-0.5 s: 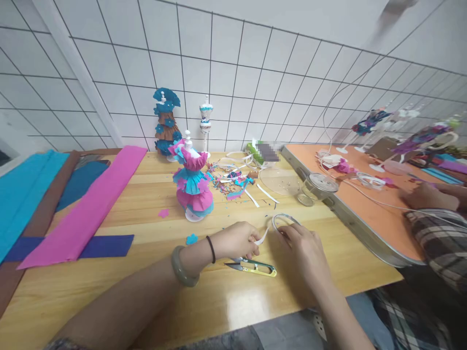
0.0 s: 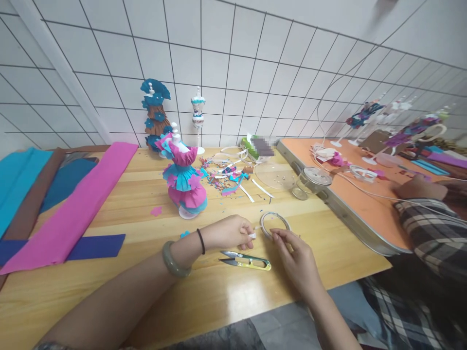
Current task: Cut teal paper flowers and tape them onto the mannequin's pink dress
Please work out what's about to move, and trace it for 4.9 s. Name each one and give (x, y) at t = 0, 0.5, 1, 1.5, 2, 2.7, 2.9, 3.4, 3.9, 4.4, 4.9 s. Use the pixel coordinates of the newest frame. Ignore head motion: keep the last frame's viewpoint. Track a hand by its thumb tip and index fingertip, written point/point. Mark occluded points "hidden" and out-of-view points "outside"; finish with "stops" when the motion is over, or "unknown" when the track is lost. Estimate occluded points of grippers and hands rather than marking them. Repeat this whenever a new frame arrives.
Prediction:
yellow-handled thread snips: (247, 261) (247, 261) (247, 261) (247, 261) (247, 261) (242, 268) (250, 259) (266, 240) (263, 237) (266, 246) (249, 259)
short strip of tape: (252, 236) (253, 238) (252, 236) (252, 236) (252, 238) (249, 228) (248, 226) (248, 227) (248, 229) (248, 219) (248, 208)
left hand: (255, 240)/(253, 243) (251, 241)/(251, 247) (245, 233)/(249, 230) (244, 238)/(256, 236) (245, 242)/(259, 241) (247, 231)/(253, 223) (247, 230)/(252, 222) (246, 231)/(253, 223) (247, 233)/(256, 224) (242, 229)/(250, 210) (243, 217)/(250, 211)
right hand: (276, 237)/(270, 237) (259, 244)/(257, 245) (265, 243)/(261, 246) (265, 242)/(260, 244) (267, 242)/(260, 234) (257, 284)/(242, 268) (265, 266)/(253, 257) (269, 244)/(265, 243) (264, 240)/(260, 241) (269, 254)/(267, 248) (257, 252)/(252, 241)

